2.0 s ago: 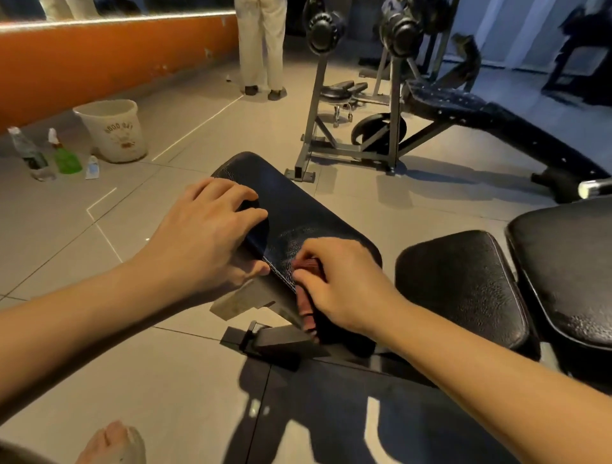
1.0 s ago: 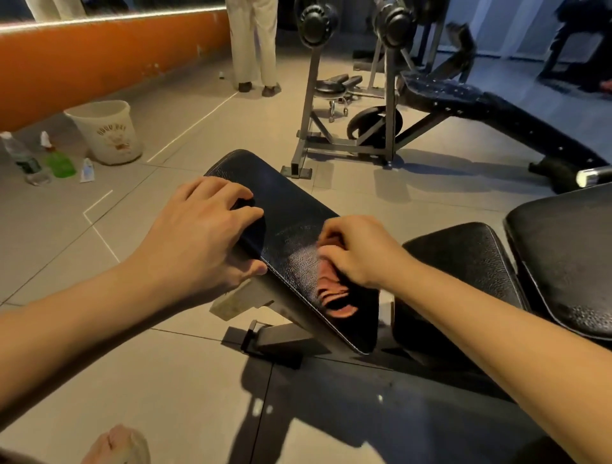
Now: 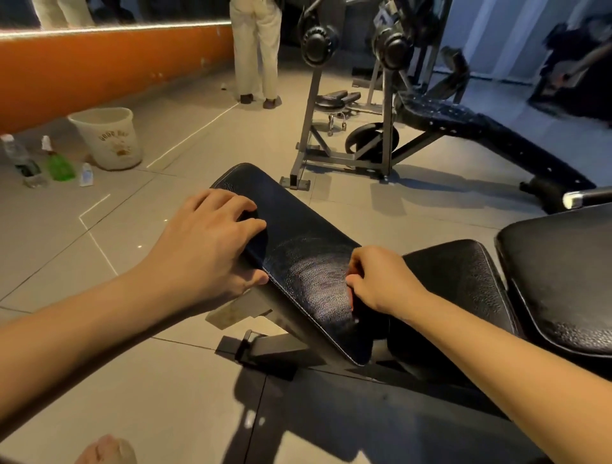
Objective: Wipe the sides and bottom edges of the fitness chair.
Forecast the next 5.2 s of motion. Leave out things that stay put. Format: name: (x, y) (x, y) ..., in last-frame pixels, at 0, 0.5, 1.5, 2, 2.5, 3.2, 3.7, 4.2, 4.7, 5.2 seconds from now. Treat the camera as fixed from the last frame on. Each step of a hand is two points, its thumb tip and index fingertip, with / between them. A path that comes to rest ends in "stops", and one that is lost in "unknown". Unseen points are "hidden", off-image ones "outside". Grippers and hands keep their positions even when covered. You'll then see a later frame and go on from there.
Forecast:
red cleaning cloth: (352, 292) (341, 336) (328, 301) (370, 291) (348, 278) (354, 287) (361, 282) (307, 264) (343, 251) (316, 259)
right hand: (346, 274)/(351, 277) (323, 304)/(333, 300) (321, 268)/(323, 269) (361, 263)/(359, 264) (343, 254)/(342, 255) (349, 255)/(349, 256) (357, 248)/(360, 252) (300, 230)/(302, 230) (341, 219)/(341, 222) (309, 236)/(311, 236)

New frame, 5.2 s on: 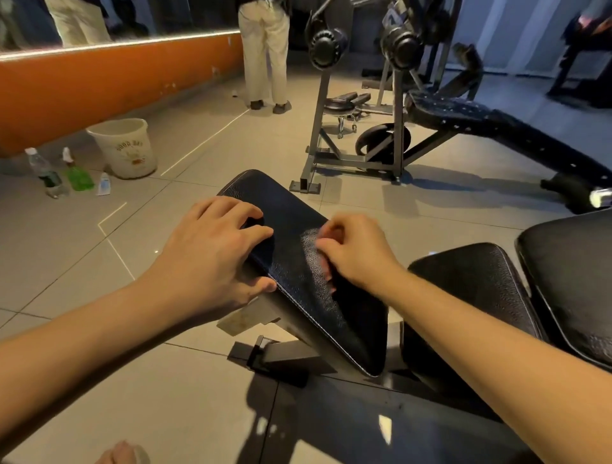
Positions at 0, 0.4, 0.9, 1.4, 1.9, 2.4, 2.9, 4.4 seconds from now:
red cleaning cloth: (325, 266) (352, 287) (331, 307) (325, 312) (358, 335) (370, 334) (367, 350) (342, 302)
right hand: (318, 242)/(319, 242) (347, 258)/(350, 260) (318, 269)/(320, 269) (323, 283)/(310, 268) (355, 298)/(350, 295) (371, 314)/(371, 315) (367, 311)/(364, 312) (338, 268)/(333, 265)

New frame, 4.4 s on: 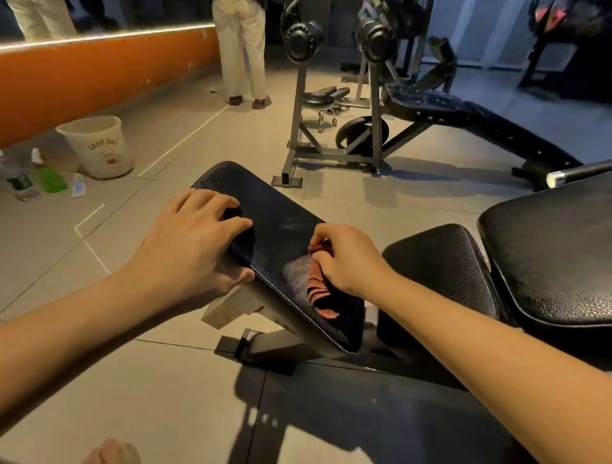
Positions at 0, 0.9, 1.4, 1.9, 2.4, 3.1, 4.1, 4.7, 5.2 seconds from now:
red cleaning cloth: (319, 285) (342, 275) (358, 279) (329, 266) (293, 255) (339, 199) (271, 243) (349, 262) (346, 255)
left hand: (251, 280)/(248, 225) (255, 279)/(250, 224) (257, 278)/(253, 223) (254, 278)/(250, 223) (251, 280)/(247, 226) (250, 277)/(245, 227) (258, 267)/(255, 219) (254, 275)/(254, 221) (255, 273)/(255, 220)
right hand: (315, 253)/(310, 250) (338, 246)/(335, 246) (357, 251)/(353, 250) (329, 263)/(326, 263) (288, 234)/(281, 232) (347, 177)/(357, 164) (265, 251)/(259, 240) (351, 259)/(356, 253) (349, 253)/(361, 257)

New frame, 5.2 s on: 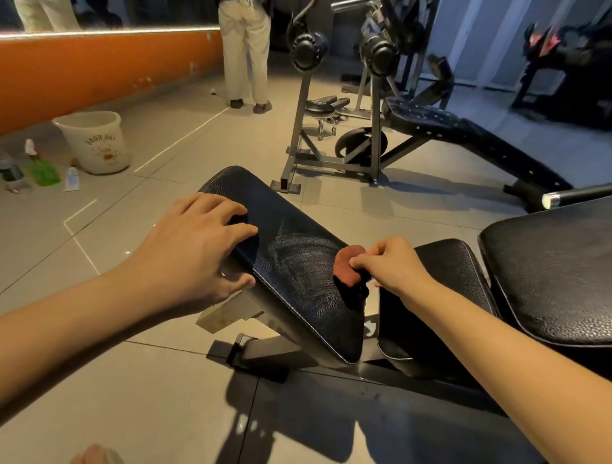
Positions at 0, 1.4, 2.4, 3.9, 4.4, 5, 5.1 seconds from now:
red cleaning cloth: (348, 265) (346, 266) (279, 222) (308, 246) (340, 264) (330, 284) (346, 296)
left hand: (261, 280)/(262, 226) (330, 218)/(330, 224) (256, 222)/(253, 216) (262, 225)/(257, 222) (261, 231)/(256, 228) (277, 250)/(272, 243) (274, 255)/(268, 247)
right hand: (351, 263)/(363, 268) (344, 249)/(345, 258) (288, 248)/(289, 230) (307, 253)/(301, 250) (340, 266)/(335, 267) (338, 297)/(334, 281) (345, 307)/(344, 301)

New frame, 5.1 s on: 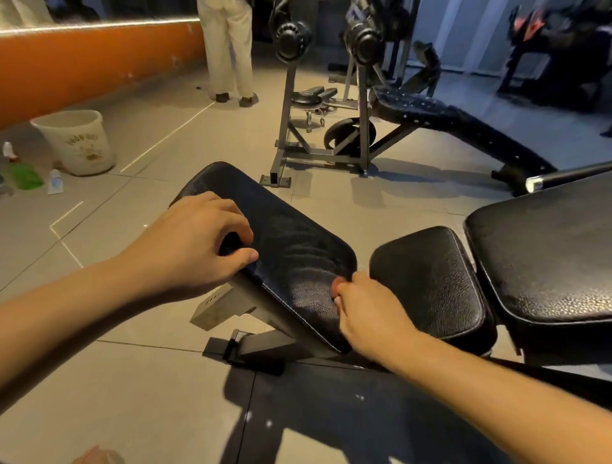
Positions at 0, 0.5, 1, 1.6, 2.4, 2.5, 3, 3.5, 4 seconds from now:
red cleaning cloth: (338, 286) (339, 302) (337, 303) (337, 270) (302, 279) (326, 251) (286, 257) (277, 228) (293, 210)
left hand: (262, 249)/(257, 241) (268, 253)/(262, 241) (269, 251)/(263, 239) (271, 251)/(265, 240) (268, 254)/(262, 244) (269, 251)/(263, 241) (254, 241)/(253, 228) (244, 233)/(240, 220) (246, 235)/(243, 221)
right hand: (337, 297)/(335, 291) (335, 303)/(333, 305) (338, 302)/(335, 301) (335, 276)/(332, 269) (315, 302)/(303, 278) (329, 258)/(326, 240) (298, 287)/(285, 256) (290, 249)/(282, 222) (302, 230)/(296, 207)

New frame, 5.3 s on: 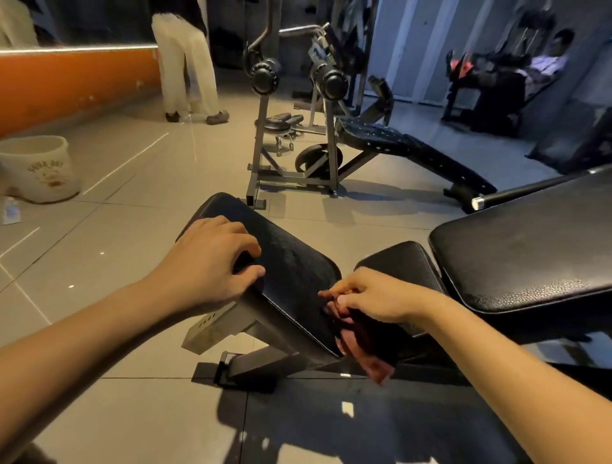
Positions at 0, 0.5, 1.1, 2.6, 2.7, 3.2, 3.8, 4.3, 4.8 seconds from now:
red cleaning cloth: (354, 337) (340, 318) (320, 272) (271, 221) (300, 228) (285, 225) (322, 255) (320, 266) (318, 266)
left hand: (268, 265)/(265, 250) (337, 278)/(327, 270) (327, 248)/(317, 259) (249, 228)/(248, 220) (246, 230)/(245, 226) (242, 226)/(241, 223) (243, 226)/(241, 209) (245, 228)/(241, 212) (244, 227)/(242, 214)
right hand: (344, 299)/(336, 311) (329, 264)/(317, 274) (323, 278)/(336, 264) (284, 237)/(276, 227) (300, 234)/(289, 239) (293, 239)/(283, 235) (315, 266)/(318, 254) (307, 266)/(325, 267) (304, 270)/(322, 262)

